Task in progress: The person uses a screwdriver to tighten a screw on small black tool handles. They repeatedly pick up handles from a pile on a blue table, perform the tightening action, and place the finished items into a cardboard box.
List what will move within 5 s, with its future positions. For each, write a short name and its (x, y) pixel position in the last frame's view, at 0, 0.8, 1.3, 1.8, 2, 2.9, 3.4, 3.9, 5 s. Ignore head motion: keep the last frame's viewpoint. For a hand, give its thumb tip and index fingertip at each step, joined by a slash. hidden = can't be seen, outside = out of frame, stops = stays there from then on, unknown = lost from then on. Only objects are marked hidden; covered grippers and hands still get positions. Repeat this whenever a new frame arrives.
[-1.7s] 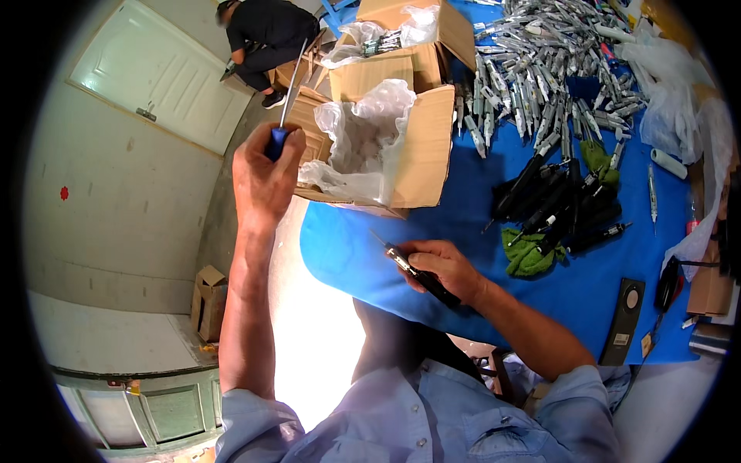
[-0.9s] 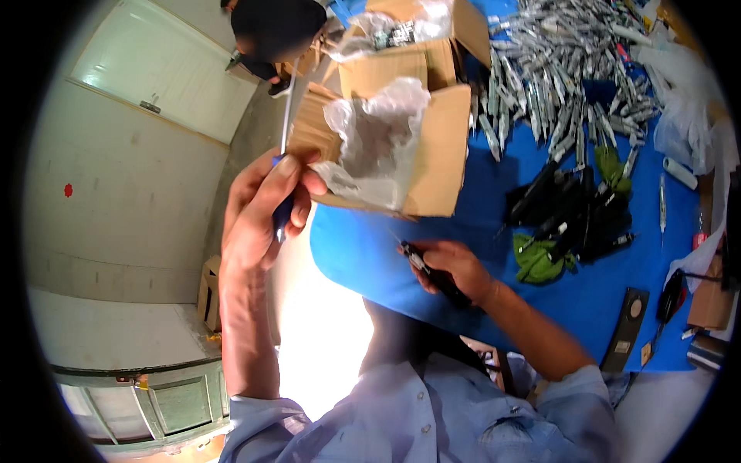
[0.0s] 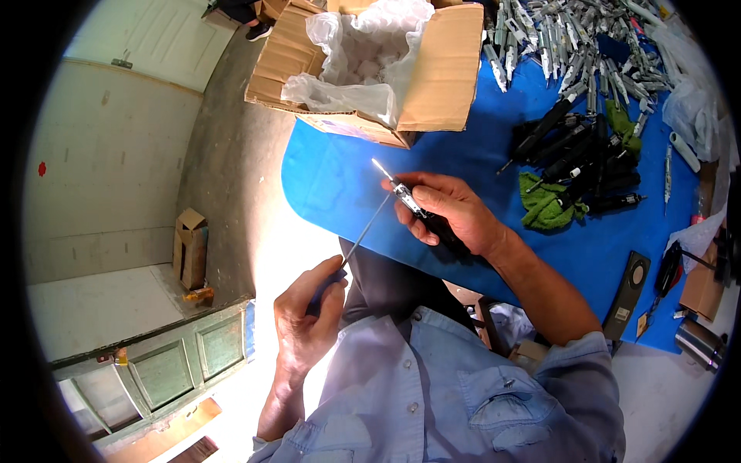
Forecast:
left hand: (335, 287)/(335, 259) (337, 283)/(338, 261) (334, 285)/(338, 262) (334, 284)/(337, 260) (336, 284)/(339, 261) (325, 289)/(336, 260) (322, 285)/(336, 257) (326, 262)/(332, 255) (328, 285)/(320, 267)

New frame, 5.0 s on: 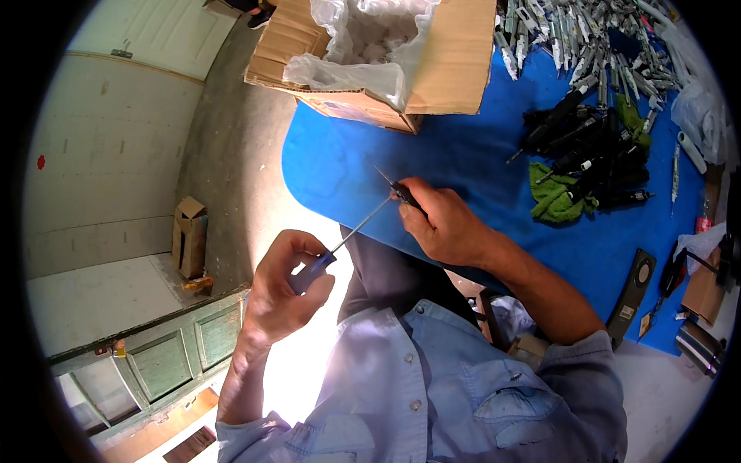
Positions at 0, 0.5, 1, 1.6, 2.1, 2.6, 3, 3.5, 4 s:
left hand: (329, 276)/(320, 256) (315, 251)/(327, 251) (321, 270)/(319, 255) (322, 262)/(324, 250) (317, 264)/(321, 249) (325, 270)/(318, 251) (318, 256)/(328, 250) (327, 268)/(320, 247) (330, 267)/(325, 248)
right hand: (404, 209)/(400, 196) (407, 209)/(401, 197) (404, 208)/(399, 198) (409, 215)/(404, 201) (410, 223)/(406, 205) (409, 214)/(401, 200) (407, 209)/(396, 198) stops

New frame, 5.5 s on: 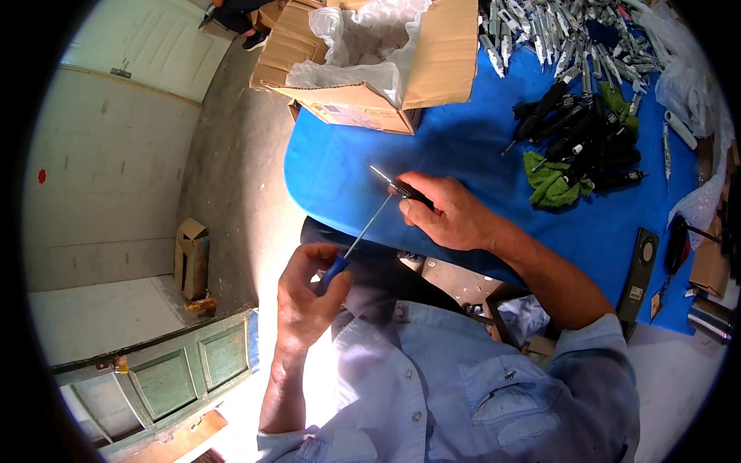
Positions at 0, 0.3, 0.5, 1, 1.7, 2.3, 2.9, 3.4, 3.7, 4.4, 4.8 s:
blue-handled screwdriver: (350, 251) (349, 251) (350, 252) (348, 254) (350, 252) (351, 250) (352, 251) (353, 252) (332, 241) (379, 181) (386, 186)
left hand: (342, 271)/(334, 251) (331, 262)/(340, 253) (341, 267)/(339, 252) (332, 265)/(340, 254) (333, 263)/(338, 251) (336, 264)/(338, 247) (335, 260)/(340, 247) (335, 257)/(345, 249) (347, 260)/(342, 251) (388, 194)/(383, 194) (384, 195)/(380, 203)

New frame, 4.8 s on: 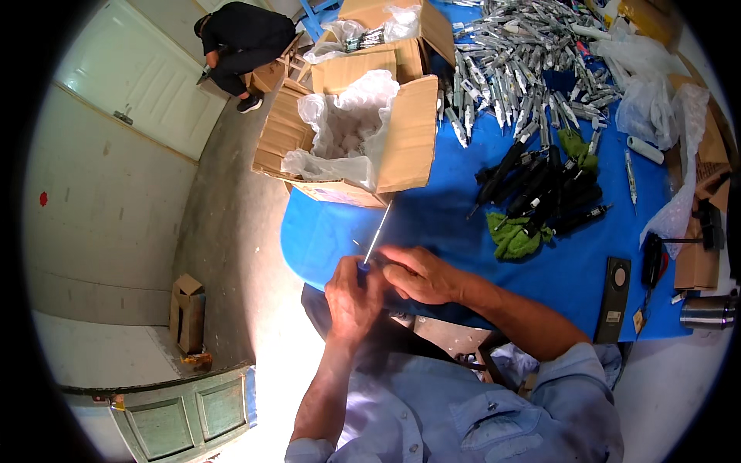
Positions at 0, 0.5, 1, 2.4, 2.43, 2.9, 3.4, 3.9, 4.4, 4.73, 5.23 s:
blue-handled screwdriver: (369, 253) (353, 280) (345, 307) stops
left hand: (368, 262)/(365, 269) (353, 294)/(347, 279) (339, 331)/(335, 308) (337, 331)/(335, 309) (336, 332)/(335, 309) (336, 332)/(335, 309) (337, 332)/(336, 310) (335, 327)/(334, 310) (334, 326)/(335, 307) (330, 317)/(330, 311) (329, 316)/(333, 310)
right hand: (389, 272)/(371, 262) (389, 260)/(372, 254) (390, 253)/(371, 249) (386, 258)/(369, 254) (385, 258)/(369, 253) (385, 258)/(369, 254) (386, 259)/(369, 254) stops

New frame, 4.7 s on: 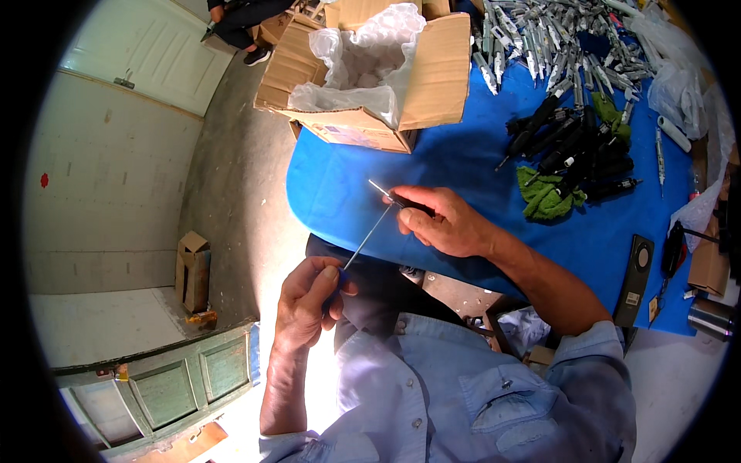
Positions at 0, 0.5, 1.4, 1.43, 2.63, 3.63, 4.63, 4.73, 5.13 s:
blue-handled screwdriver: (350, 262) (351, 260) (354, 263) (353, 263) (359, 211) (341, 208) (281, 201) (320, 235) (371, 284)
black tool handle with metal tip: (417, 208) (417, 207) (419, 205) (418, 205) (416, 209) (408, 212) (425, 221) (425, 219) (421, 216)
left hand: (338, 273)/(339, 266) (336, 271)/(342, 265) (344, 274)/(349, 262) (344, 274)/(350, 264) (383, 217)/(377, 215) (361, 208)/(367, 218) (305, 195)/(305, 199) (334, 248)/(328, 239) (375, 321)/(364, 289)
right hand: (406, 214)/(393, 214) (406, 214)/(392, 214) (406, 213)/(390, 208) (406, 213)/(390, 209) (404, 215)/(389, 204) (396, 218)/(381, 207) (405, 197)/(386, 195) (406, 198)/(387, 196) (411, 218)/(388, 203)

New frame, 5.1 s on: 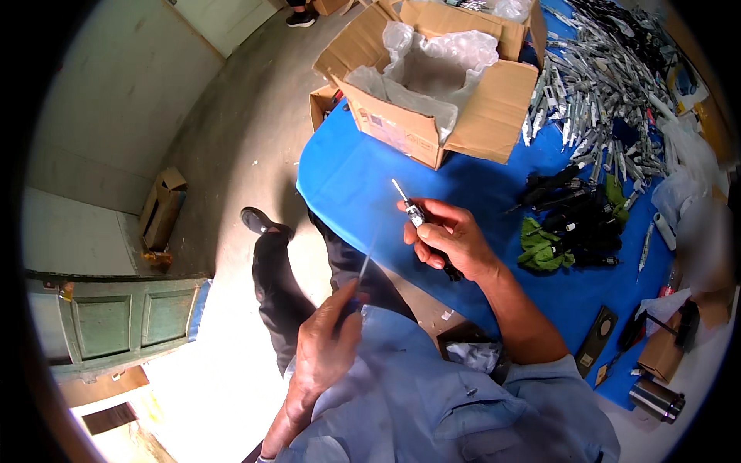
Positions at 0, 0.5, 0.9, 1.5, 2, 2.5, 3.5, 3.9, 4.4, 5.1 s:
blue-handled screwdriver: (359, 281) (375, 283) (370, 279) (368, 278) (367, 277) (351, 271) (347, 276) (345, 271) (341, 279) (347, 277)
black tool handle with metal tip: (427, 231) (426, 234) (423, 235) (421, 233) (420, 233) (413, 239) (409, 239) (411, 234) (406, 241) (410, 236)
left hand: (353, 318)/(351, 284) (366, 311)/(367, 284) (358, 310)/(363, 281) (358, 307)/(362, 281) (355, 308)/(361, 281) (331, 306)/(345, 275) (335, 287)/(345, 273) (332, 295)/(337, 272) (329, 279)/(341, 281) (337, 287)/(340, 274)
right hand: (418, 230)/(400, 210) (416, 235)/(398, 216) (413, 239)/(398, 217) (410, 241)/(398, 217) (409, 241)/(399, 216) (405, 243)/(398, 214) (403, 247)/(400, 220) (407, 242)/(400, 217) (404, 249)/(401, 225) (408, 245)/(405, 221)

